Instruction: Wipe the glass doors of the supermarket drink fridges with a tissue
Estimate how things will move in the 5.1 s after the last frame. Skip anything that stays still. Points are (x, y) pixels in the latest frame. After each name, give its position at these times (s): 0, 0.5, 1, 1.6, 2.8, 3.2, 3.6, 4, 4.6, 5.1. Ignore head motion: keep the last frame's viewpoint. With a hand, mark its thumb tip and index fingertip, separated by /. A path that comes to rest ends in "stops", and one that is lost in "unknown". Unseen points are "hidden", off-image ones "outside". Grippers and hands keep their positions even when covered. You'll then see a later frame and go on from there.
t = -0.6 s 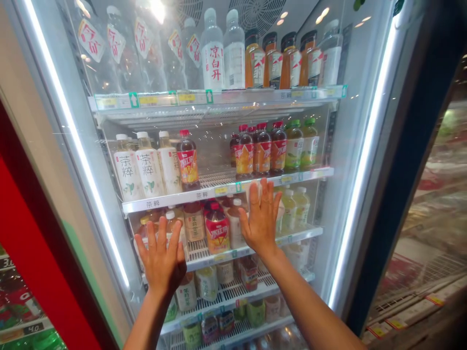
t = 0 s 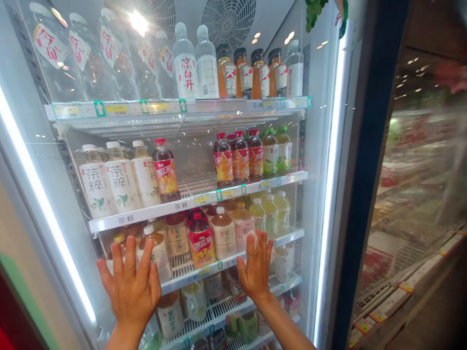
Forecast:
white tissue: (259, 250) (267, 209) (290, 190) (326, 189) (257, 177) (213, 201) (178, 201) (173, 206) (176, 215) (192, 214)
left hand: (154, 261)/(150, 243) (198, 247)/(197, 226) (267, 216)/(275, 194) (293, 206)/(305, 185) (214, 214)/(215, 186) (154, 219)/(139, 188) (127, 233)/(105, 203) (125, 235)/(106, 207) (141, 231)/(125, 203) (156, 227)/(147, 199)
right hand: (243, 242)/(253, 223) (248, 220)/(262, 198) (269, 208)/(284, 185) (303, 199)/(319, 177) (230, 199)/(238, 170) (184, 227)/(182, 194) (147, 246)/(138, 209) (147, 254)/(133, 218) (158, 249)/(142, 213) (174, 231)/(171, 202)

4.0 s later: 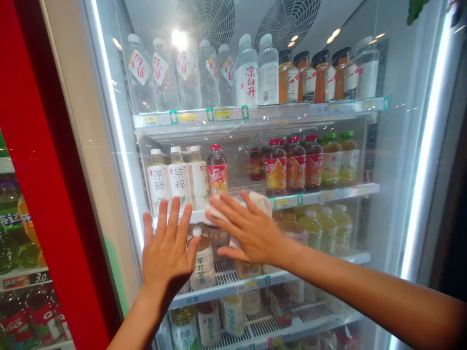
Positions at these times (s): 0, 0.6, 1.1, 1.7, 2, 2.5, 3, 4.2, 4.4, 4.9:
white tissue: (242, 209) (246, 219) (266, 220) (266, 238) (274, 213) (285, 246) (314, 240) (428, 202) (432, 212) (443, 224)
left hand: (195, 233)/(189, 205) (213, 231)/(213, 203) (223, 229)/(223, 200) (221, 234)/(221, 208) (220, 234)/(221, 209) (224, 263)/(229, 240) (268, 257)/(263, 233) (365, 235)/(383, 208) (364, 236)/(384, 207) (357, 234)/(376, 208)
right hand: (216, 256)/(205, 217) (225, 252)/(214, 213) (240, 235)/(246, 205) (240, 242)/(252, 218) (246, 235)/(262, 210) (261, 249)/(276, 226) (288, 243)/(302, 217) (388, 219)/(417, 194) (394, 219)/(422, 196) (409, 225)/(437, 203)

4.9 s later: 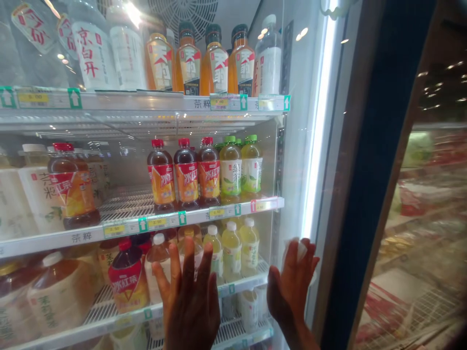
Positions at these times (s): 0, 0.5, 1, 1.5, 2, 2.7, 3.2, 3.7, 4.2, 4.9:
white tissue: (301, 259) (255, 224) (160, 246) (44, 320) outside outside (19, 290) (92, 288) (157, 285) (216, 273)
left hand: (207, 274)/(209, 248) (189, 280)/(186, 252) (96, 301)/(78, 273) outside outside outside outside (23, 321)/outside (105, 293)/(94, 268) (154, 286)/(155, 261)
right hand: (276, 256)/(301, 233) (221, 243)/(241, 215) (129, 276)/(135, 241) (38, 312)/(35, 279) outside outside (0, 316)/outside unknown

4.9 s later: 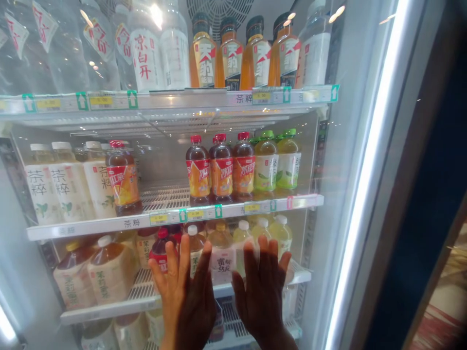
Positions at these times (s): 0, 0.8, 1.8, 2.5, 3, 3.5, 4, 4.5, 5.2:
white tissue: (264, 262) (306, 244) (195, 201) (84, 205) (62, 225) (78, 184) (203, 192) (310, 149) (332, 130)
left hand: (198, 270)/(207, 245) (226, 259)/(241, 232) (125, 234)/(110, 201) (46, 243)/outside (31, 244)/outside (50, 231)/outside (162, 187)/(149, 142) (255, 176)/(272, 129) (244, 175)/(265, 129)
right hand: (239, 259)/(250, 234) (274, 241)/(298, 215) (164, 216)/(173, 178) (67, 223)/(52, 184) (44, 226)/(22, 191) (65, 210)/(35, 171) (176, 195)/(172, 155) (269, 166)/(295, 120) (278, 151)/(319, 97)

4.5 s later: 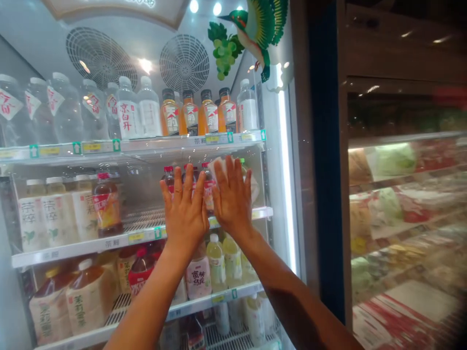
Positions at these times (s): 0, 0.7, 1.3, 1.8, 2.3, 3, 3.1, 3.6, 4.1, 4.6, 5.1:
white tissue: (233, 182) (242, 171) (140, 189) (58, 180) (36, 254) (138, 280) (160, 265) (231, 241) (259, 244) (280, 236) (297, 220)
left hand: (204, 200)/(206, 172) (195, 200)/(201, 172) (85, 207)/(78, 177) (10, 223)/(4, 192) (5, 258)/outside (112, 284)/(96, 261) (130, 282)/(118, 260) (200, 258)/(199, 234) (207, 272)/(208, 251) (211, 275)/(211, 250) (239, 269)/(238, 245)
right hand: (214, 192)/(218, 166) (218, 182)/(230, 154) (119, 192)/(118, 158) (30, 198)/(30, 162) (18, 253)/(9, 220) (128, 273)/(123, 252) (146, 270)/(143, 249) (214, 249)/(219, 228) (240, 245)/(247, 223) (260, 249)/(272, 227) (276, 239)/(289, 217)

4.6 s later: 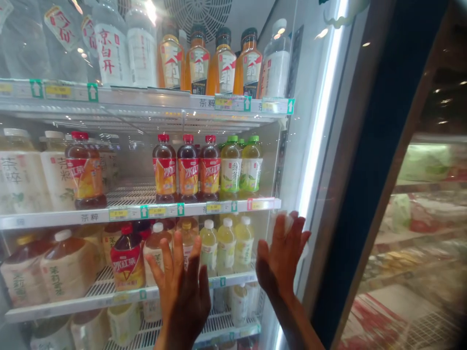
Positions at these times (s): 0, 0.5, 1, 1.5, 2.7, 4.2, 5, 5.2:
white tissue: (290, 233) (314, 217) (236, 251) (164, 265) (25, 256) (177, 240) (279, 168) (257, 198)
left hand: (199, 266)/(202, 241) (232, 263)/(236, 239) (181, 273)/(187, 247) (109, 285)/(95, 258) outside (132, 272)/(126, 247) (212, 200)/(224, 166) (190, 196)/(202, 160)
right hand: (261, 245)/(281, 223) (282, 235)/(305, 212) (211, 250)/(227, 226) (145, 268)/(154, 244) outside (156, 260)/(160, 233) (244, 190)/(265, 157) (221, 196)/(235, 159)

